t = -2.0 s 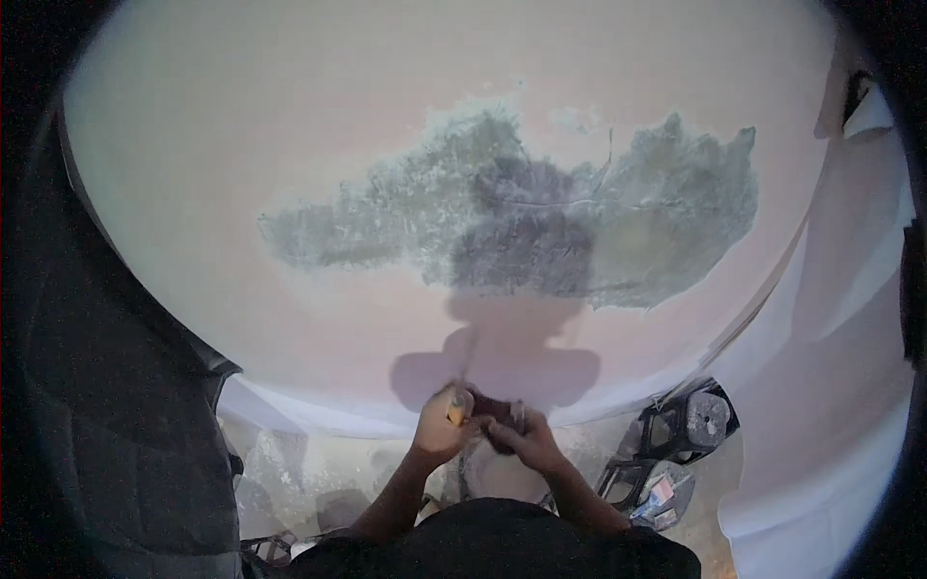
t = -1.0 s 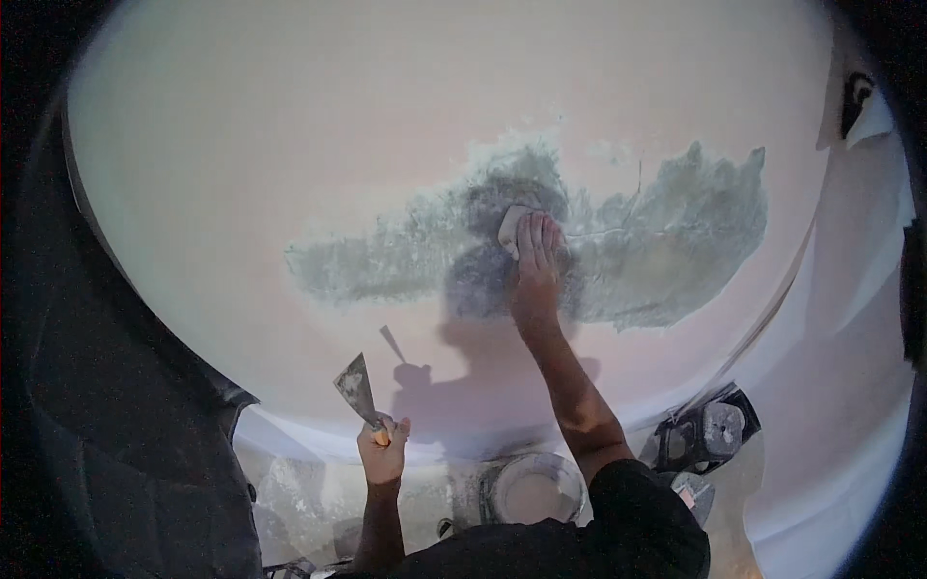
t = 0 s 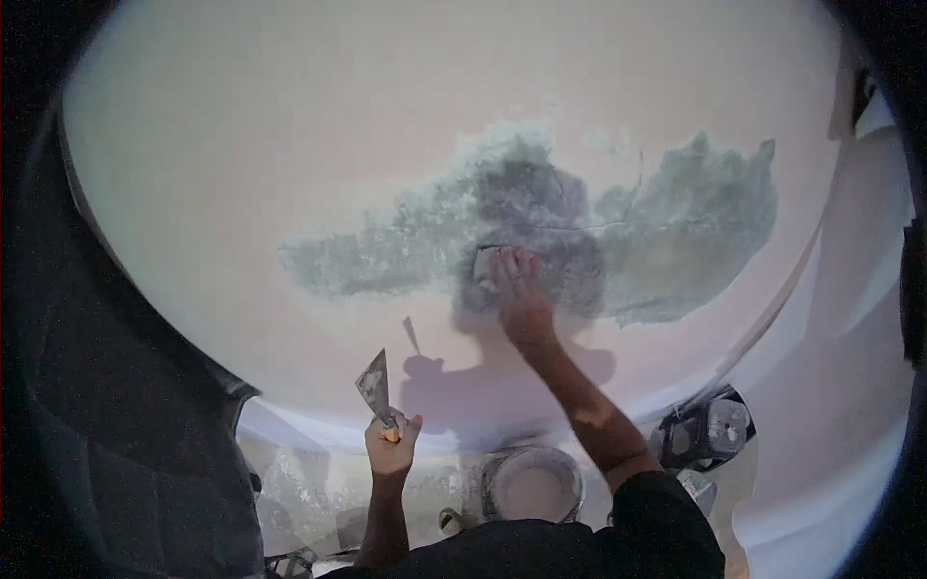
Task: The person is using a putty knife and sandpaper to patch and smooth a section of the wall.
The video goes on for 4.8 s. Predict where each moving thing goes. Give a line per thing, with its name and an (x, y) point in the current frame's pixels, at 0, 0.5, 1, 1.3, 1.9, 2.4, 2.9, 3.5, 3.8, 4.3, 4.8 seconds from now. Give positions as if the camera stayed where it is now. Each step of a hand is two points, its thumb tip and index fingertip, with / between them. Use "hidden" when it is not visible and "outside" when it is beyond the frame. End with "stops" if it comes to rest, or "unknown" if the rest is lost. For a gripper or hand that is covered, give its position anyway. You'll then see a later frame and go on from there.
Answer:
putty knife with orange handle: (380, 398) (367, 393) (325, 400) (326, 405) (369, 406) (408, 397) (543, 418) (515, 476) (502, 470) (383, 477) (264, 434)
folded reddish-brown sandpaper: (497, 268) (508, 197) (455, 287) (469, 272) (464, 258) (651, 220) (743, 181) (670, 234) (698, 237) (664, 250) (449, 231)
left hand: (414, 416)/(403, 427) (400, 411)/(388, 423) (369, 418)/(356, 426) (369, 425)/(357, 435) (401, 429)/(387, 438) (450, 414)/(439, 427) (569, 429)/(563, 443) (543, 483)/(538, 495) (531, 477)/(528, 490) (410, 487)/(414, 500) (285, 444)/(291, 458)
right hand: (510, 281)/(503, 245) (491, 243)/(484, 208) (475, 297)/(449, 263) (490, 277)/(477, 245) (477, 284)/(481, 257) (688, 215)/(683, 197) (703, 213)/(702, 209) (670, 255)/(666, 227) (681, 252)/(700, 226) (639, 251)/(673, 237) (463, 253)/(456, 215)

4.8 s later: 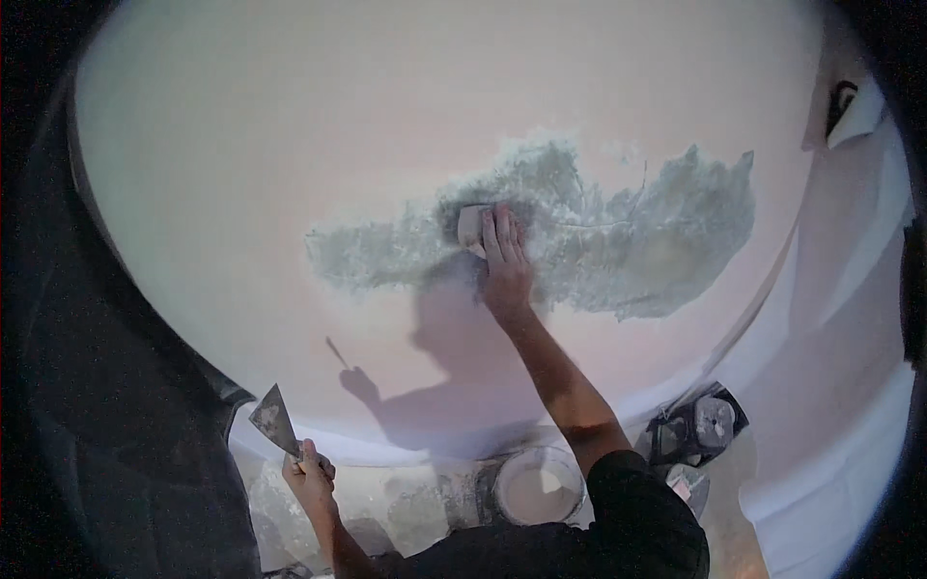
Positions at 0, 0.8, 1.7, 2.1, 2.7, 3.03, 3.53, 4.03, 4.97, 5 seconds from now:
putty knife with orange handle: (281, 431) (294, 433) (444, 388) (533, 386) (615, 379) (611, 381) (601, 364) (509, 391) (607, 419) (607, 418)
folded reddish-brown sandpaper: (481, 229) (419, 253) (619, 246) (732, 241) (686, 198) (703, 190) (530, 236) (611, 368) (620, 457) (621, 457)
left hand: (304, 441)/(310, 457) (311, 446)/(315, 459) (456, 402)/(451, 412) (546, 400)/(537, 420) (631, 391)/(621, 410) (628, 392)/(619, 413) (614, 375)/(615, 398) (520, 405)/(526, 419) (629, 449)/(612, 444) (629, 448)/(612, 443)
right hand: (491, 250)/(490, 213) (431, 275)/(415, 258) (613, 268)/(613, 249) (721, 250)/(728, 237) (664, 236)/(657, 218) (669, 246)/(659, 231) (543, 261)/(521, 242) (617, 370)/(609, 357) (632, 465)/(625, 467) (631, 468)/(625, 471)

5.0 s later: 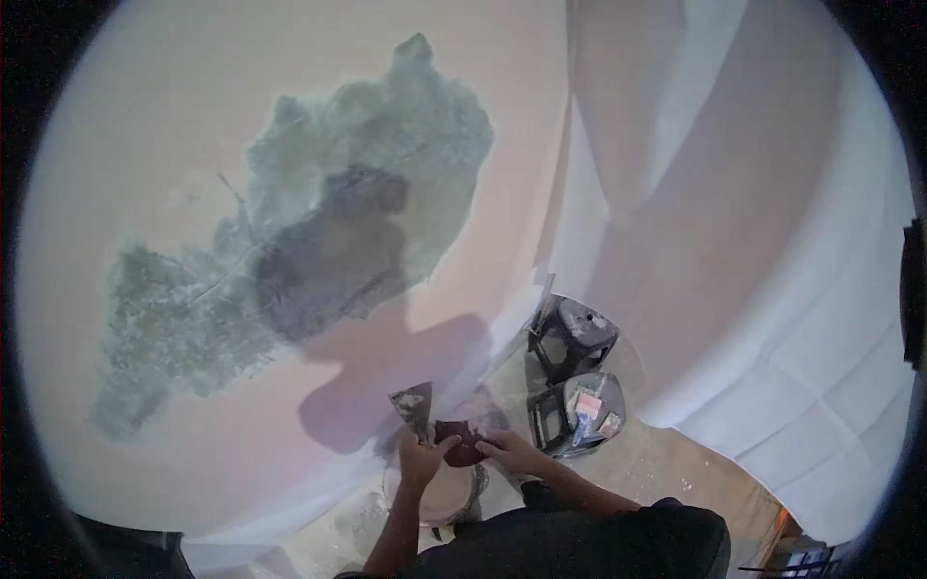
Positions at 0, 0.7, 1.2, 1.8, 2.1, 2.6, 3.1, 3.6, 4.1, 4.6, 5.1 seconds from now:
putty knife with orange handle: (416, 415) (512, 397) (336, 189) (289, 184) (284, 186) (287, 184) (291, 184) (306, 233) (177, 345) (144, 382) (161, 460)
folded reddish-brown sandpaper: (459, 443) (555, 412) (473, 186) (403, 109) (397, 119) (430, 146) (444, 136) (452, 157) (414, 173) (309, 232) (329, 297)
left hand: (457, 437)/(437, 437) (543, 417)/(523, 417) (337, 212)/(335, 212) (305, 211)/(316, 212) (297, 218)/(309, 217) (302, 213)/(313, 215) (306, 213)/(315, 214) (310, 251)/(298, 251) (182, 356)/(178, 360) (152, 392)/(158, 398) (159, 458)/(161, 450)
right hand: (479, 448)/(480, 449) (563, 413)/(550, 398) (480, 202)/(475, 182) (403, 141)/(390, 99) (415, 143)/(382, 113) (441, 172)/(418, 141) (450, 157)/(431, 125) (467, 186)/(443, 158) (418, 209)/(406, 163) (311, 258)/(298, 214) (329, 320)/(328, 301)

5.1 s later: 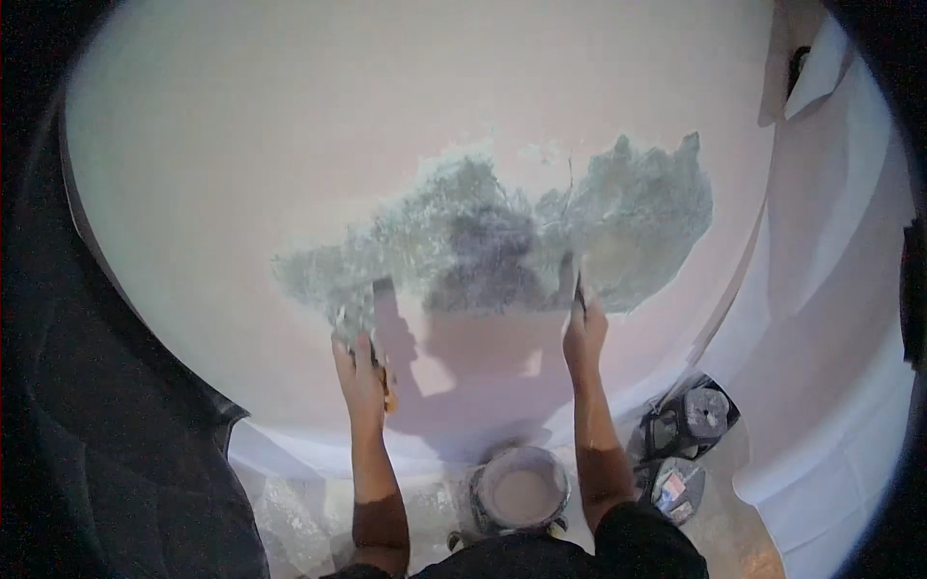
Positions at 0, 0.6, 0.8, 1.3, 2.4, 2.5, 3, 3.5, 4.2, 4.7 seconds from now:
putty knife with orange handle: (358, 337) (399, 341) (392, 321) (397, 293) (385, 300) (375, 304) (362, 329) (352, 341) (373, 332) (358, 340)
folded reddish-brown sandpaper: (582, 284) (599, 300) (516, 284) (472, 245) (478, 254) (472, 228) (477, 259) (473, 230) (446, 278) (409, 302)
left hand: (360, 334)/(361, 330) (405, 348)/(407, 349) (399, 326)/(386, 304) (397, 305)/(397, 269) (389, 312)/(380, 279) (381, 315)/(372, 283) (370, 333)/(357, 303) (362, 348)/(347, 315) (376, 340)/(363, 316) (363, 353)/(356, 332)
right hand: (577, 300)/(577, 287) (600, 322)/(596, 291) (530, 318)/(512, 281) (465, 273)/(460, 235) (484, 283)/(472, 245) (479, 260)/(467, 218) (473, 282)/(469, 245) (476, 255)/(467, 217) (459, 287)/(449, 257) (425, 313)/(418, 291)

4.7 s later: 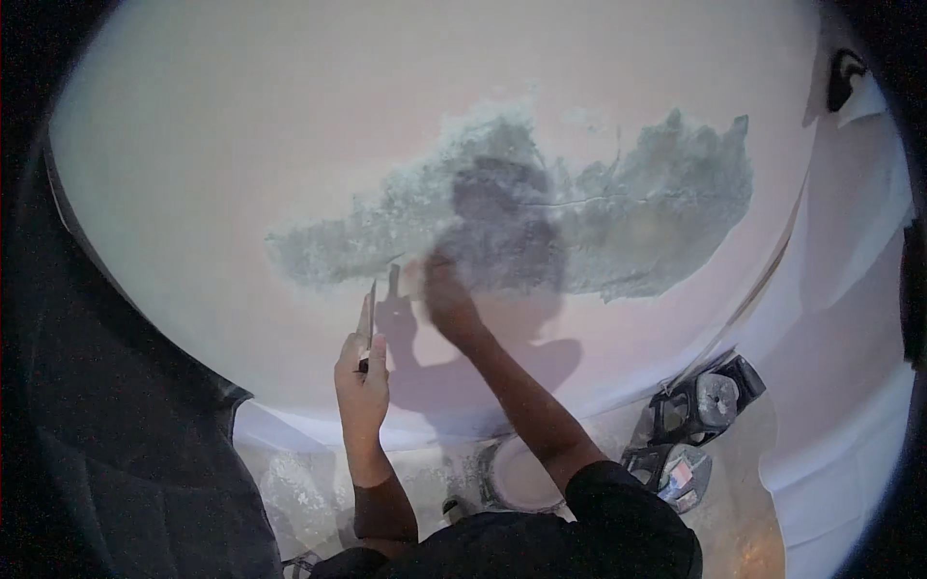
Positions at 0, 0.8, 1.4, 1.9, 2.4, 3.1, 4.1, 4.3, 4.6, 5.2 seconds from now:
putty knife with orange handle: (368, 327) (318, 355) (349, 324) (370, 311) (356, 329) (424, 327) (590, 389) (630, 399) (639, 427) (579, 465)
folded reddish-brown sandpaper: (424, 278) (437, 242) (410, 250) (513, 157) (461, 283) (504, 273) (600, 349) (650, 356) (648, 424) (606, 459)
left hand: (374, 342)/(365, 317) (325, 364)/(334, 372) (353, 334)/(356, 322) (378, 323)/(383, 309) (358, 340)/(373, 343) (435, 339)/(436, 336) (596, 400)/(596, 415) (628, 393)/(632, 405) (639, 426)/(643, 436) (582, 462)/(589, 469)
right hand: (442, 290)/(435, 266) (415, 262)/(424, 235) (451, 244)/(438, 207) (493, 214)/(484, 185) (481, 279)/(457, 260) (539, 280)/(514, 267) (609, 365)/(598, 359) (660, 358)/(649, 349) (654, 419)/(646, 401) (572, 509)/(564, 498)

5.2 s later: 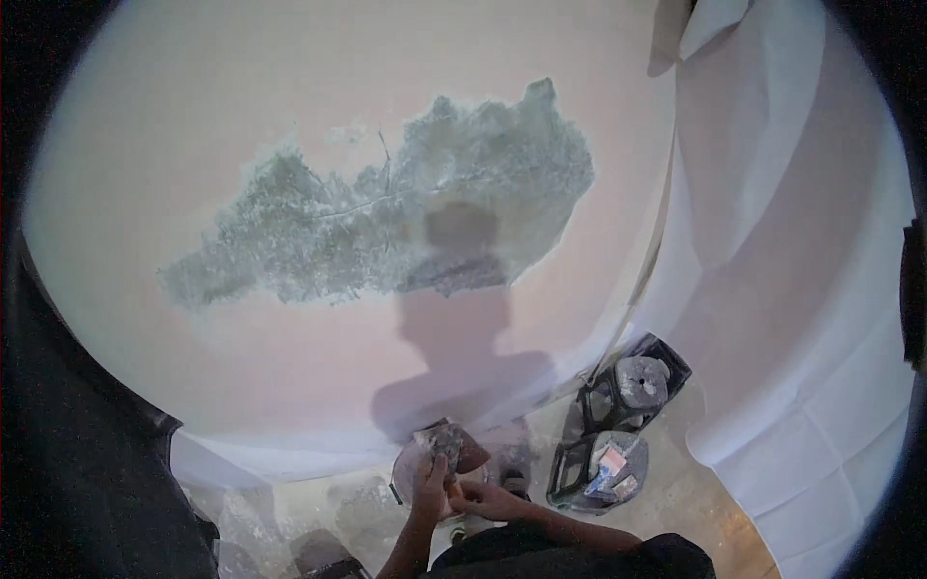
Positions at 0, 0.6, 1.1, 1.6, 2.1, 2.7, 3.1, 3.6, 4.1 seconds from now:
putty knife with orange handle: (448, 459) (538, 257) (498, 267) (497, 269) (543, 342) (586, 319) (549, 268) (533, 249) (565, 265)
folded reddish-brown sandpaper: (468, 450) (398, 411) (388, 423) (428, 400) (504, 308) (533, 300) (460, 281) (453, 289) (436, 289)
left hand: (439, 453)/(453, 461) (388, 422)/(397, 414) (379, 430)/(384, 424) (423, 407)/(427, 399) (500, 319)/(487, 290) (523, 306)/(519, 289) (450, 294)/(452, 265) (443, 305)/(435, 261) (451, 290)/(405, 262)
right hand: (451, 503)/(449, 494) (533, 286)/(529, 271) (499, 298)/(502, 273) (508, 299)/(510, 273) (568, 370)/(568, 347) (589, 346)/(590, 336) (552, 294)/(559, 268) (534, 274)/(543, 252) (570, 289)/(576, 275)

